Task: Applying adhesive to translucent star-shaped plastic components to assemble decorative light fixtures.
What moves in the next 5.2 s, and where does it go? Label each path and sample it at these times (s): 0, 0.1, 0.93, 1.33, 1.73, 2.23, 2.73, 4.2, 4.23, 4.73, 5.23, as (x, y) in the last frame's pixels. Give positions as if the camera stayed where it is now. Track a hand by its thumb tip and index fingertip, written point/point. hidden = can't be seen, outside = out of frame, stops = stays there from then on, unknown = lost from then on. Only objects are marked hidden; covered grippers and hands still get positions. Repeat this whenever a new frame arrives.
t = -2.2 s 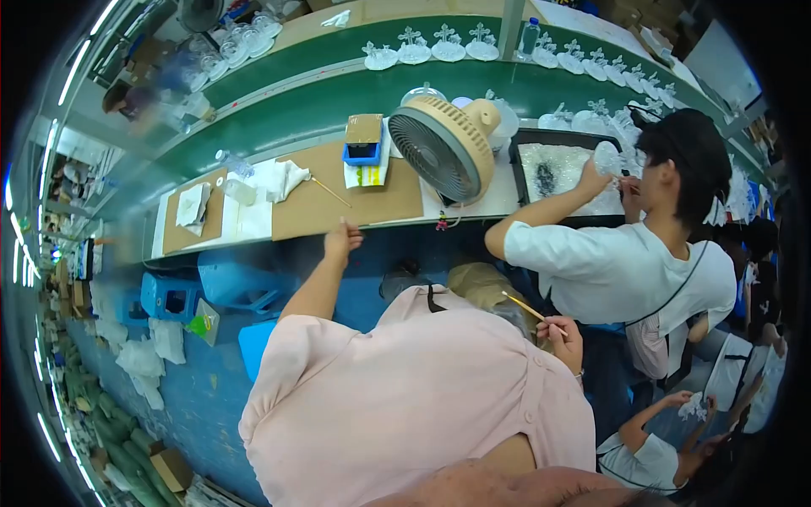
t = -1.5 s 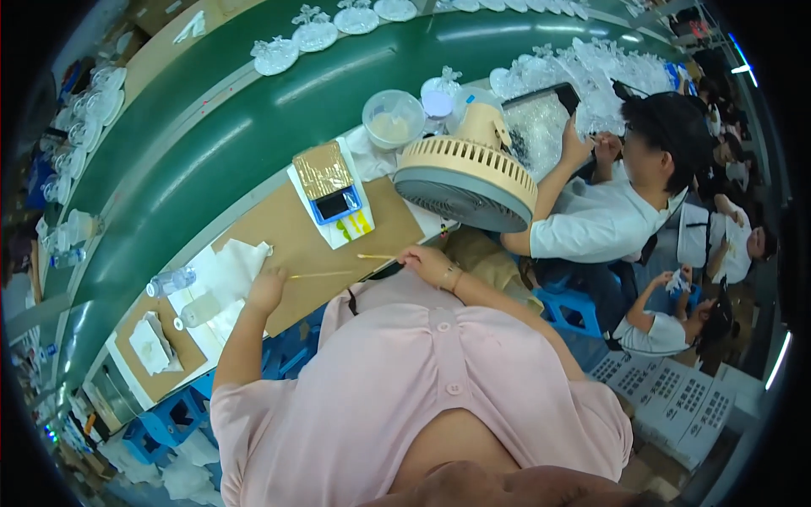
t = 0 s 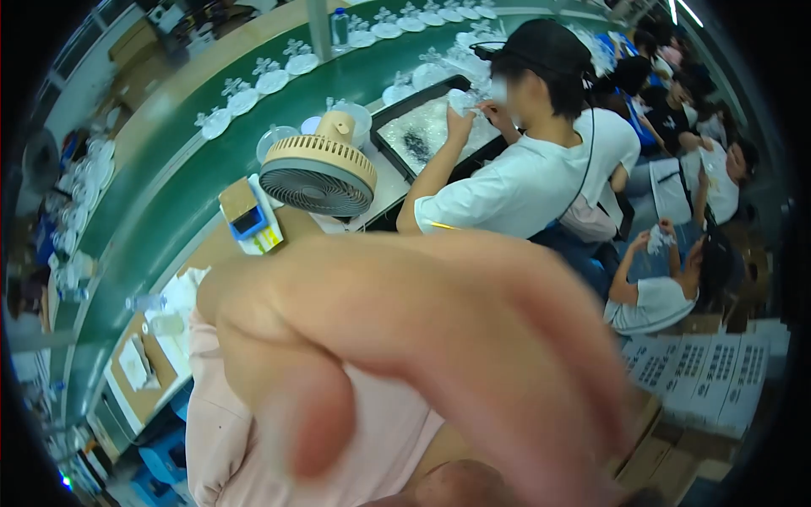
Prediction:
wooden brush with white tip: (444, 227) (481, 226) (488, 184) (478, 176) (475, 173) (481, 239) (407, 301) (323, 226) (323, 226) (323, 226) hidden
wooden brush with gold ferrule: (281, 267) (281, 267) (281, 267) (281, 267) (281, 267) (281, 267) (281, 267) (281, 267) (278, 270) (280, 296) (365, 311)
left hand: (306, 380)/(534, 427) outside/(615, 444) (451, 112)/(443, 115) (434, 153)/(423, 155) (415, 125)/(409, 130) (384, 482)/(417, 446) outside (244, 306)/(250, 309) (245, 306)/(250, 310) (261, 299)/(264, 297) (329, 301)/(329, 305)
right hand: (523, 245)/(508, 241) (528, 238)/(513, 234) (529, 192)/(525, 186) (516, 178)/(507, 176) (511, 177)/(501, 174) (519, 251)/(513, 243) (430, 307)/(422, 304) (306, 257)/(305, 247) (303, 263)/(302, 253) (307, 295)/(306, 295) (388, 315)/(384, 316)

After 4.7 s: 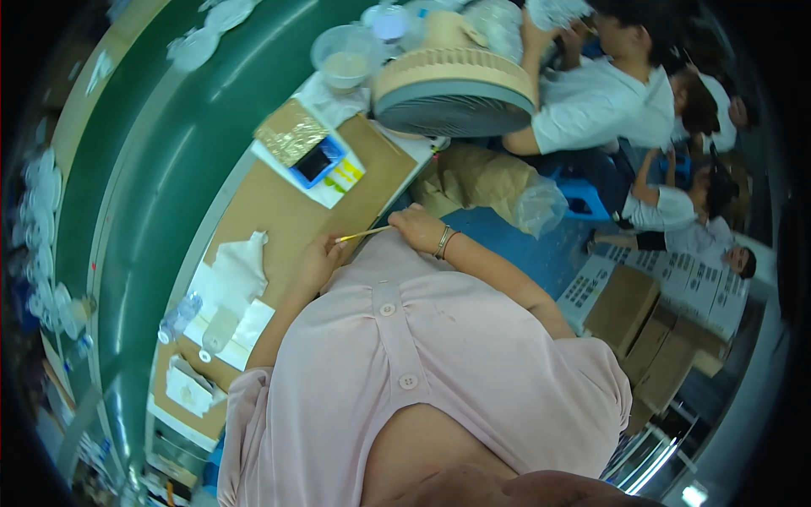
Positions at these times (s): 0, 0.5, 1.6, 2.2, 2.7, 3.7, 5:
wooden brush with gold ferrule: (365, 233) (489, 235) (651, 152) (636, 204) (607, 240) (599, 130) (598, 74)
clear plastic cross ornament on round white base: (193, 49) (193, 49) (193, 49) (193, 49) (193, 49) (197, 50) (578, 49)
left hand: (339, 243)/(338, 238) (453, 231)/(449, 234) (582, 25)/(584, 17) (589, 224)/(592, 212) (552, 243)/(548, 245) (182, 49)/(185, 63) (541, 9)/outside
right hand: (400, 225)/(399, 224) (510, 236)/(504, 237) (660, 171)/(646, 156) (644, 199)/(635, 192) (629, 232)/(621, 225) (636, 170)/(627, 154) (607, 82)/(575, 66)

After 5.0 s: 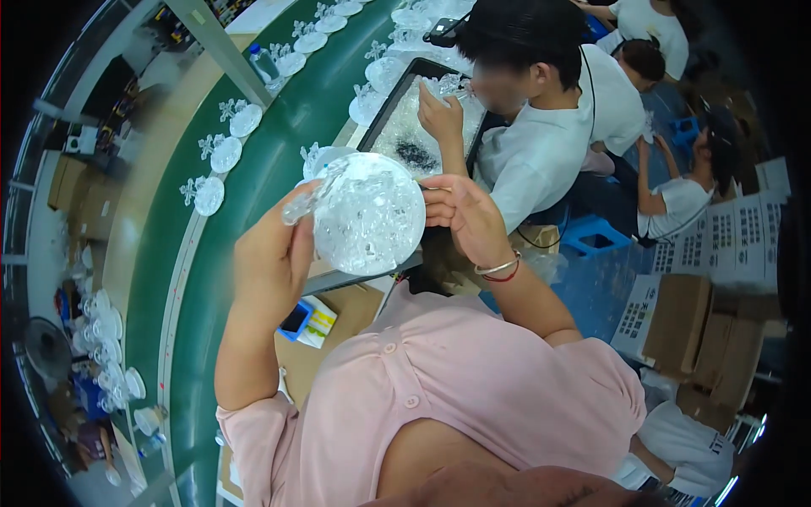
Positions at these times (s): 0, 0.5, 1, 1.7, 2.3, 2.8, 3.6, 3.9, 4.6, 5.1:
wooden brush with gold ferrule: (437, 189) (481, 151) (481, 162) (479, 179) (479, 130) (494, 139) (455, 125) (454, 127) (478, 130) (484, 121)
clear plastic cross ornament on round white base: (365, 213) (431, 159) (446, 153) (427, 220) (412, 185) (394, 178) hidden hidden (378, 176) (382, 176)
left hand: (303, 215)/(310, 185) (409, 137)/(397, 114) (307, 272)/(342, 257) (385, 235)/(397, 206) (350, 194)/(386, 170) (333, 184)/(364, 164) unknown
right hand: (461, 183)/(428, 183) (476, 147)/(453, 148) (500, 141)/(473, 137) (473, 178)/(448, 179) (522, 147)/(492, 130) (560, 136)/(525, 130) (481, 99)/(471, 114) (479, 105)/(470, 117) (504, 107)/(488, 116) (503, 104)/(492, 112)

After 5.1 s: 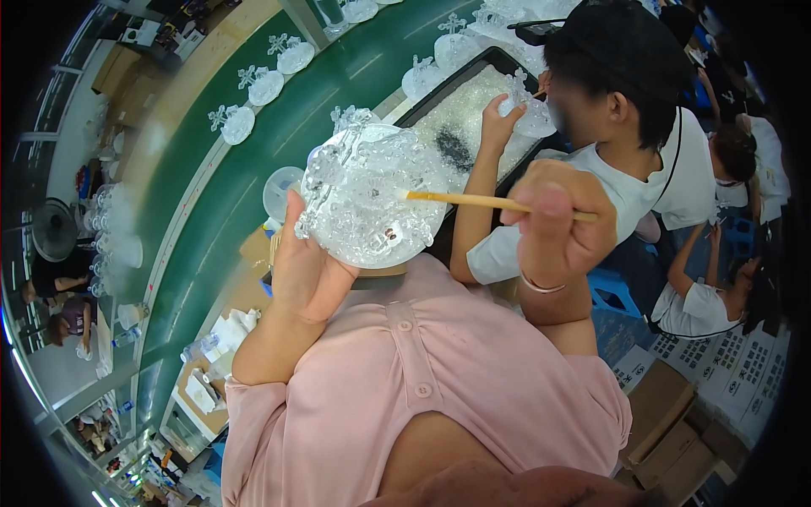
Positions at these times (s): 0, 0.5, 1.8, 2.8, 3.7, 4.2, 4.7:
wooden brush with gold ferrule: (497, 203) (475, 204) (465, 210) (554, 135) (400, 80) (420, 78) (546, 128)
clear plastic cross ornament on round white base: (375, 195) hidden hidden (360, 184) (362, 182) (362, 186) (362, 190)
right hand: (531, 193)/(517, 189) (506, 189)/(499, 192) (500, 196)/(496, 201) (611, 224)/(578, 159) (399, 189)/(399, 97) (417, 159)/(398, 95) (544, 240)/(511, 186)

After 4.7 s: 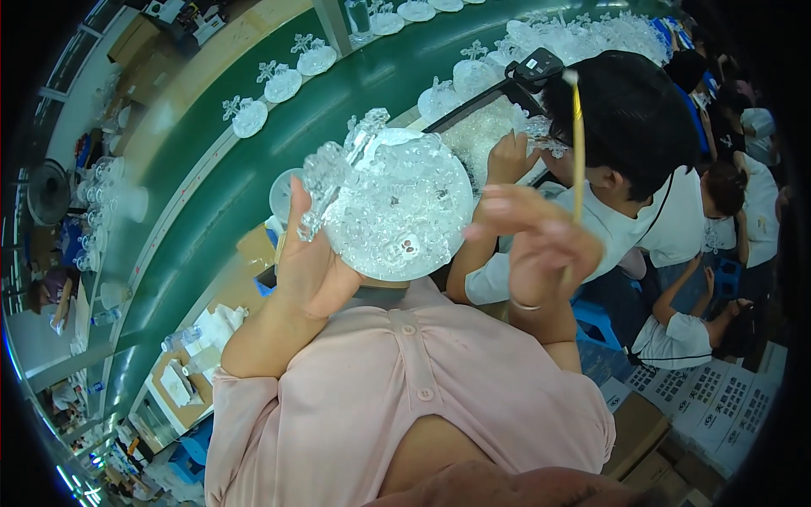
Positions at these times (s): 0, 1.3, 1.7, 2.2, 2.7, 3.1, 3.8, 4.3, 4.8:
wooden brush with gold ferrule: (578, 171) (484, 121) (472, 113) (555, 177) (472, 249) (476, 253) (494, 246) (505, 233) (511, 221)
clear plastic cross ornament on round white base: (390, 202) (385, 181) (374, 176) (377, 189) (375, 183) (380, 185) (389, 188) (394, 190) (385, 195)
left hand: (290, 186)/(365, 165) (297, 216)/(337, 165) (297, 181)/(354, 151) (290, 173)/(356, 150) (280, 186)/(348, 154) unknown
right hand: (564, 264)/(544, 216) (416, 215)/(413, 189) (418, 198)/(412, 189) (544, 277)/(524, 200) (521, 351)/(503, 266) (523, 296)/(498, 257) (517, 235)/(514, 240) (559, 214)/(526, 211) (591, 209)/(543, 208)

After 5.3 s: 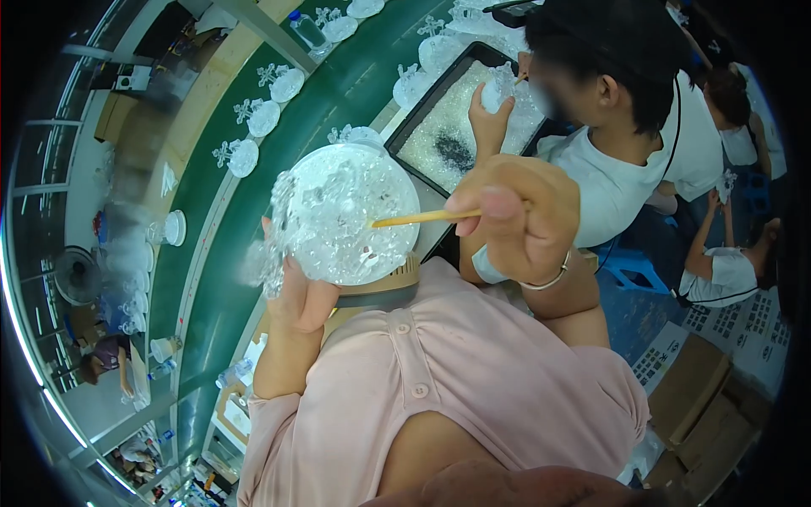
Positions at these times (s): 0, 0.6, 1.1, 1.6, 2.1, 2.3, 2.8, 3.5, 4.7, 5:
wooden brush with gold ferrule: (437, 215) (481, 227) (479, 208) (488, 202) (480, 200) (484, 210) (476, 203) (478, 238) (536, 194) (502, 227)
clear plastic cross ornament on round white base: (345, 215) (328, 226) (326, 211) (328, 203) (331, 197) (335, 194) (331, 189) (343, 210) (330, 230) (325, 212)
left hand: (263, 229)/(314, 192) (259, 229)/(303, 195) (276, 214)/(313, 182) (283, 206)/(320, 175) (287, 202)/(321, 172) (285, 202)/(323, 171) (290, 199)/(319, 169) (273, 212)/(318, 178) (247, 226)/(305, 180) (264, 210)/(302, 176)
right hand: (516, 184)/(480, 196) (479, 220)/(488, 215) (493, 192)/(482, 197) (515, 182)/(492, 191) (514, 188)/(492, 197) (527, 195)/(496, 200) (533, 196)/(499, 195) (518, 250)/(521, 241) (662, 305)/(604, 225) (585, 309)/(577, 258)

